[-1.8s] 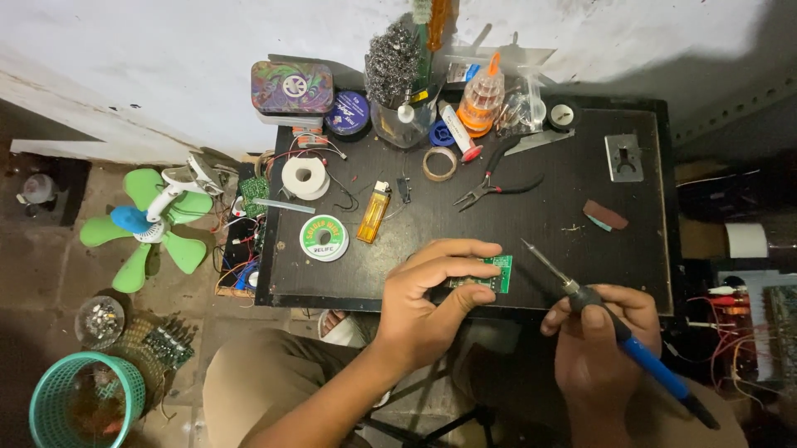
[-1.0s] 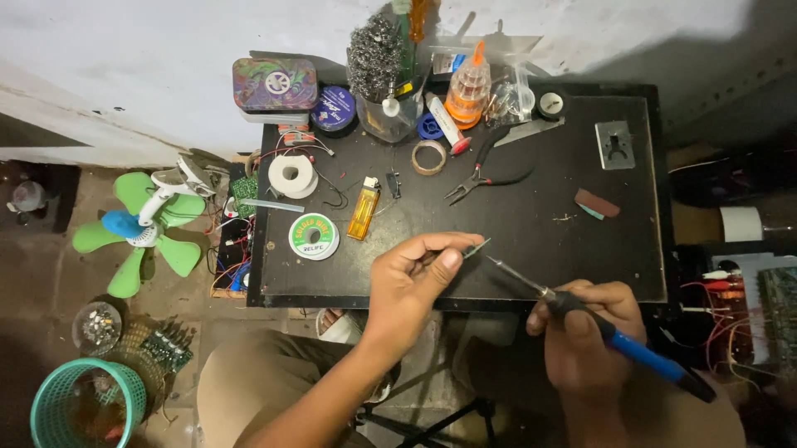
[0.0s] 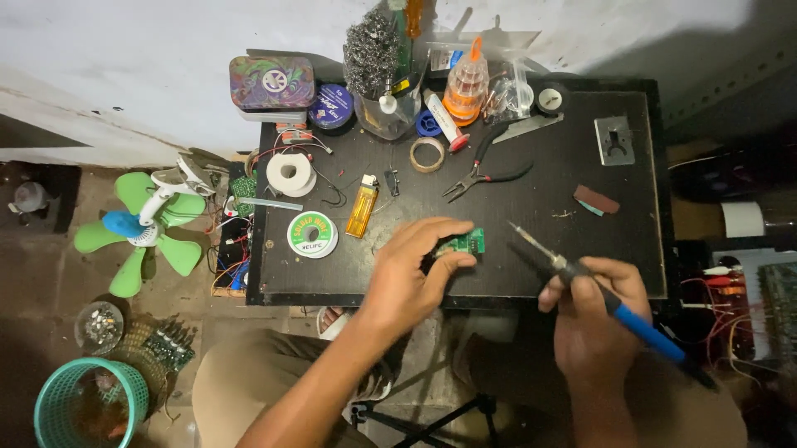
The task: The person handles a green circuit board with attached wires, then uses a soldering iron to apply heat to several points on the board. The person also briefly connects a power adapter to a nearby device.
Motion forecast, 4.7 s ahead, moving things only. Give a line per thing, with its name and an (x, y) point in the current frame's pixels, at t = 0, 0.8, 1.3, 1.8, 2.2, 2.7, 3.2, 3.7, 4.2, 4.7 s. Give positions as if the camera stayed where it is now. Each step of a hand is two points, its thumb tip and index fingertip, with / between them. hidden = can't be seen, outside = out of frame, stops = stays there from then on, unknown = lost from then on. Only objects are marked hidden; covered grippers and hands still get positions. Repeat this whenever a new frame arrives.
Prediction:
small green circuit board: (463, 245) (439, 241) (436, 239) (439, 210) (436, 167) (417, 161) (431, 173) stops
blue-handled soldering iron: (606, 301) (567, 262) (559, 286) (700, 273) (793, 200) (732, 208) (754, 227) (728, 223) (715, 217) (711, 216)
left hand: (472, 255)/(469, 228) (445, 253)/(451, 230) (438, 256)/(448, 227) (469, 232)/(453, 188) (455, 182)/(448, 132) (447, 170)/(421, 122) (457, 180)/(421, 140) (463, 180)/(426, 140) stops
right hand: (579, 276)/(580, 265) (525, 249)/(524, 244) (521, 261)/(536, 247) (679, 237)/(665, 219) (748, 161)/(718, 129) (697, 171)/(639, 176) (698, 195)/(651, 198) (666, 186)/(627, 188) (655, 178)/(616, 184) (653, 180)/(614, 181)

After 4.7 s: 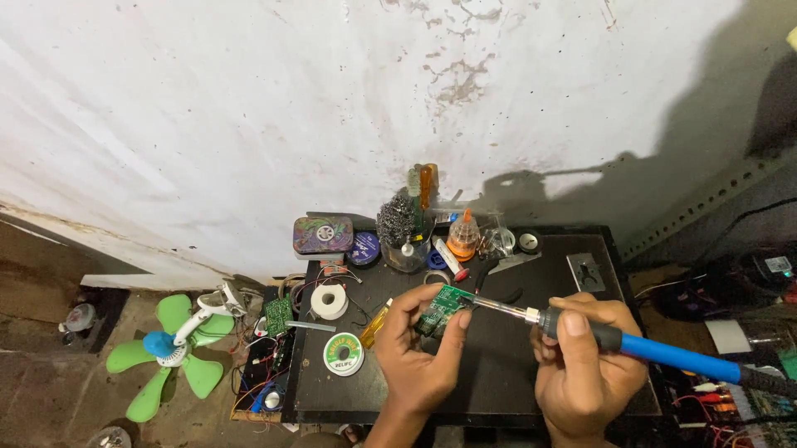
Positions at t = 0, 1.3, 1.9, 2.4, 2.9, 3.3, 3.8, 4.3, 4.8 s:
right hand: (569, 316)/(553, 315) (565, 306)/(555, 313) (573, 314)/(562, 320) (569, 312)/(560, 320) (567, 314)/(557, 315) (587, 318)/(575, 314) (573, 318)/(569, 324) (573, 317)/(564, 321) (574, 317)/(569, 329)

